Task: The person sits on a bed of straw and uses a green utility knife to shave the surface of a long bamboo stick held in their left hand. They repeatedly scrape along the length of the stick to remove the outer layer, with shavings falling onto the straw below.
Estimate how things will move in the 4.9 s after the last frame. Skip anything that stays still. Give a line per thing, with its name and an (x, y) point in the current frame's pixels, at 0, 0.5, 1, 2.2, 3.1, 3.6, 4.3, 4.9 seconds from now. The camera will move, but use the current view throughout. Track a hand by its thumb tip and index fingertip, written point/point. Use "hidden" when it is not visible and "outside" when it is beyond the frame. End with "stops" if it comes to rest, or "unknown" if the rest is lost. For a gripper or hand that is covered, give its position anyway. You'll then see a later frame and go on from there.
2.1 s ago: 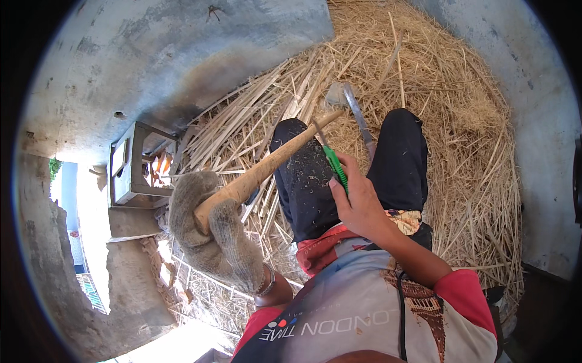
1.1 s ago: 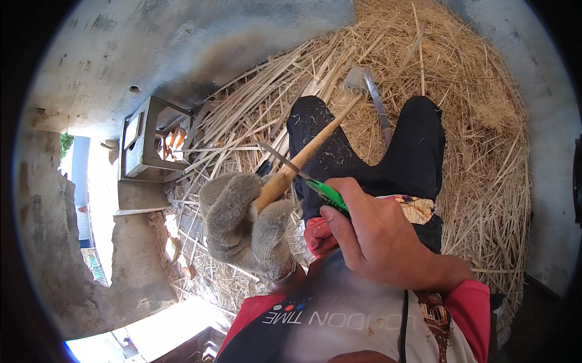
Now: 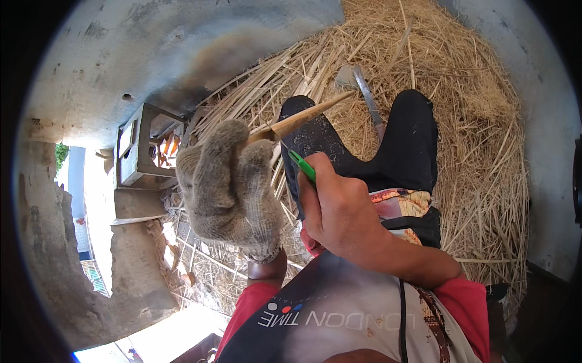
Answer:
long bamboo stick: (300, 118) (274, 106) (305, 108) (339, 123) (323, 122) (346, 114) (333, 122) (327, 125)
green utility knife: (301, 163) (352, 173) (299, 146) (365, 148) (299, 173) (326, 155) (315, 169) (340, 141)
left hand: (261, 140)/(230, 127) (206, 113)/(191, 103) (238, 134)/(226, 116) (254, 175)/(240, 135) (254, 174)/(244, 147) (292, 171)/(267, 132) (266, 168)/(256, 144) (260, 165)/(248, 146)
right hand: (301, 184)/(309, 175) (352, 181)/(357, 176) (310, 188)/(322, 173) (356, 157)/(363, 154) (312, 192)/(323, 185) (330, 176)/(341, 173) (316, 189)/(330, 185) (341, 162)/(349, 165)

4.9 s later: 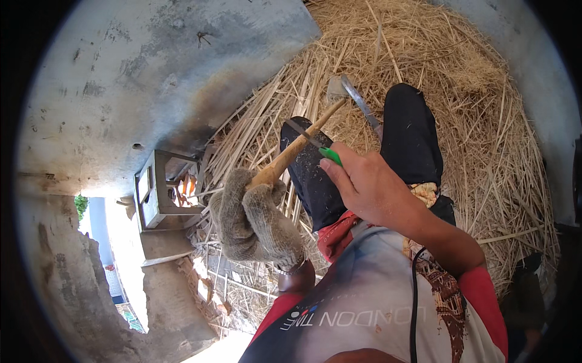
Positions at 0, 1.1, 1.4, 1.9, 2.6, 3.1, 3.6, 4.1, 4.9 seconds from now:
long bamboo stick: (300, 142) (298, 149) (295, 138) (287, 136) (290, 138) (288, 137) (284, 134) (286, 136) (281, 131)
green utility knife: (326, 152) (320, 148) (327, 135) (312, 137) (330, 134) (321, 135) (323, 132) (312, 135) (316, 124)
left hand: (249, 187)/(240, 173) (251, 200)/(235, 177) (234, 195)/(224, 173) (228, 197)/(225, 183) (227, 191)/(221, 176) (224, 199)/(220, 181) (214, 195)/(209, 183) (216, 198)/(204, 186) (196, 189)/(191, 179)
right hand: (330, 171)/(340, 173) (330, 154)/(337, 154) (330, 142)/(336, 142) (316, 152)/(325, 150) (332, 141)/(339, 140) (322, 143)/(330, 142) (322, 139)/(330, 138) (316, 141)/(324, 141) (316, 130)/(321, 127)

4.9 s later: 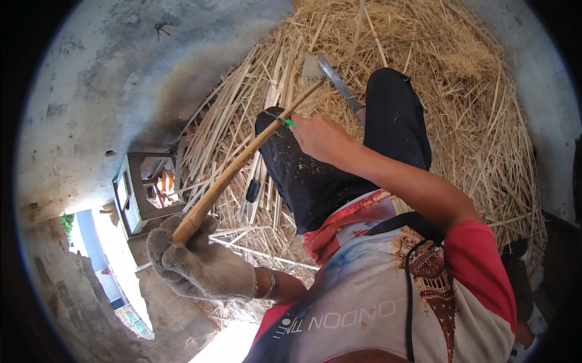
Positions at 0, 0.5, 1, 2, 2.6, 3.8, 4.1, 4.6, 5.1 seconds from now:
long bamboo stick: (247, 153) (257, 161) (256, 157) (247, 168) (225, 168) (222, 172) (224, 170) (235, 167) (241, 171)
green utility knife: (289, 123) (300, 122) (297, 123) (312, 119) (317, 109) (305, 100) (387, 70) (289, 147) (295, 130)
left hand: (165, 246)/(158, 226) (179, 254)/(171, 226) (175, 246)/(168, 218) (174, 258)/(191, 221) (168, 243)/(163, 221) (166, 246)/(164, 228) (177, 246)/(171, 221) (184, 257)/(176, 226) (187, 255)/(180, 232)
right hand: (290, 131)/(296, 126) (306, 133)/(310, 130) (294, 132)/(299, 129) (307, 126)/(314, 124) (315, 118)/(319, 114) (308, 106)/(308, 98) (355, 71)/(358, 73) (291, 153)/(300, 148) (296, 139)/(305, 135)

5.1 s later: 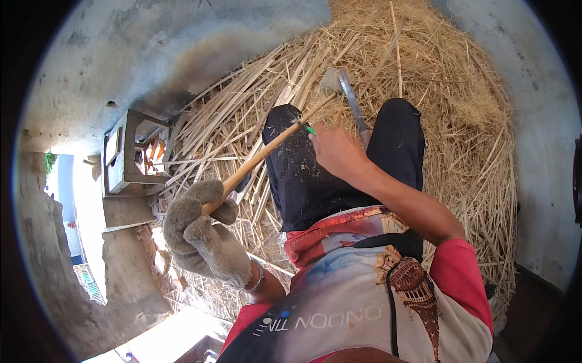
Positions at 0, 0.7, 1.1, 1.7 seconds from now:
long bamboo stick: (269, 148) (278, 144) (297, 146) (296, 151)
green utility knife: (310, 130) (321, 124) (325, 135) (327, 140)
left hand: (189, 217)/(185, 192) (196, 219)/(189, 182) (224, 231)/(218, 185) (220, 218)/(210, 178)
right hand: (309, 138)/(318, 137) (318, 131)/(323, 128) (322, 145)/(328, 143) (324, 147)/(329, 144)

